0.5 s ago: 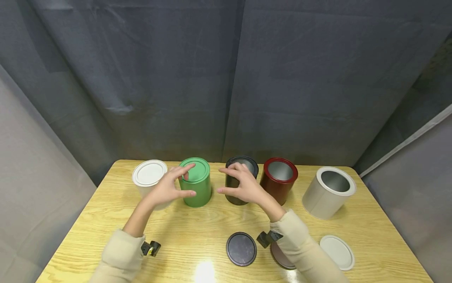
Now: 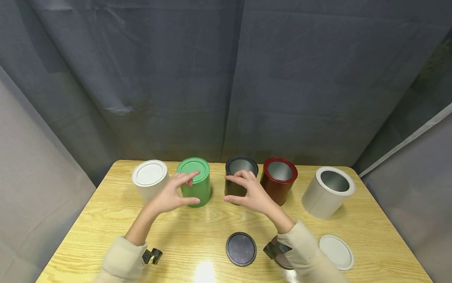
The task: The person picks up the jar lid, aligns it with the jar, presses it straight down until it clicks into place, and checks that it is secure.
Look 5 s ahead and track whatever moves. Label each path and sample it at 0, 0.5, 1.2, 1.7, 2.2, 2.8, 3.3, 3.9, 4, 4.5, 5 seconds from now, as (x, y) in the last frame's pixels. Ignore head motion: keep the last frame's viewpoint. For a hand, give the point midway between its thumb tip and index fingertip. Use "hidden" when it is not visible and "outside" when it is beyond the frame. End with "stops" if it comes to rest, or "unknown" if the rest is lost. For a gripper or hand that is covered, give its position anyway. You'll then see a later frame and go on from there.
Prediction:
left hand: (207, 186) (214, 196) (220, 206) (224, 211) (227, 217) (231, 224) (232, 229) (233, 232) (233, 233) (236, 237) (238, 240)
right hand: (231, 187) (237, 193) (246, 200) (249, 208) (255, 216) (259, 227) (259, 232) (257, 235) (257, 236) (257, 241) (255, 241)

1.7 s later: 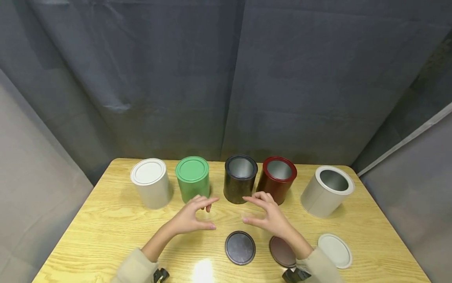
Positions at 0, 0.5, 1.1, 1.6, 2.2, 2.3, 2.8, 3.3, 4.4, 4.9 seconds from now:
left hand: (224, 210) (227, 216) (230, 224) (231, 228) (232, 231) (232, 232) (235, 236) (237, 239) stops
right hand: (249, 207) (254, 216) (258, 226) (258, 231) (256, 234) (256, 235) (256, 240) stops

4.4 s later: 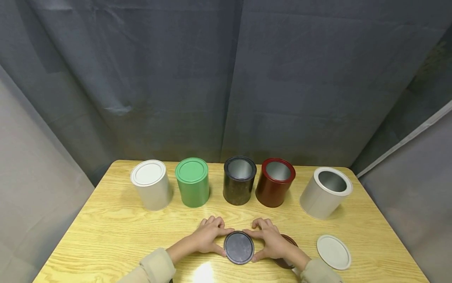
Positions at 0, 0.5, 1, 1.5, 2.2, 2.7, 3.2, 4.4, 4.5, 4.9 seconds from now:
black jar lid: (239, 247) (239, 247) (239, 246) (239, 244) (240, 242) (240, 240) (240, 238) (240, 234) stops
left hand: (238, 239) (238, 239) (238, 237) (237, 236) (237, 234) (237, 232) (237, 231) (236, 226) stops
right hand: (253, 242) (253, 242) (252, 241) (252, 239) (253, 237) (252, 235) (253, 235) (254, 232) stops

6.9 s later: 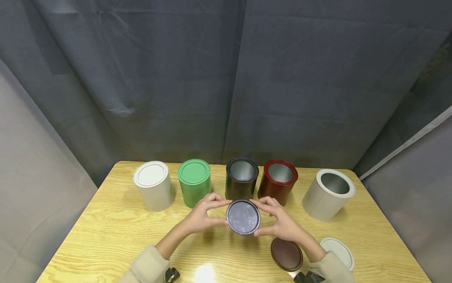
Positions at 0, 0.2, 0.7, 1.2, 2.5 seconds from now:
black jar lid: (243, 217) (244, 215) (243, 208) (244, 202) (244, 176)
left hand: (236, 210) (237, 209) (238, 205) (239, 198) (239, 174)
right hand: (258, 215) (258, 214) (258, 207) (259, 200) (259, 176)

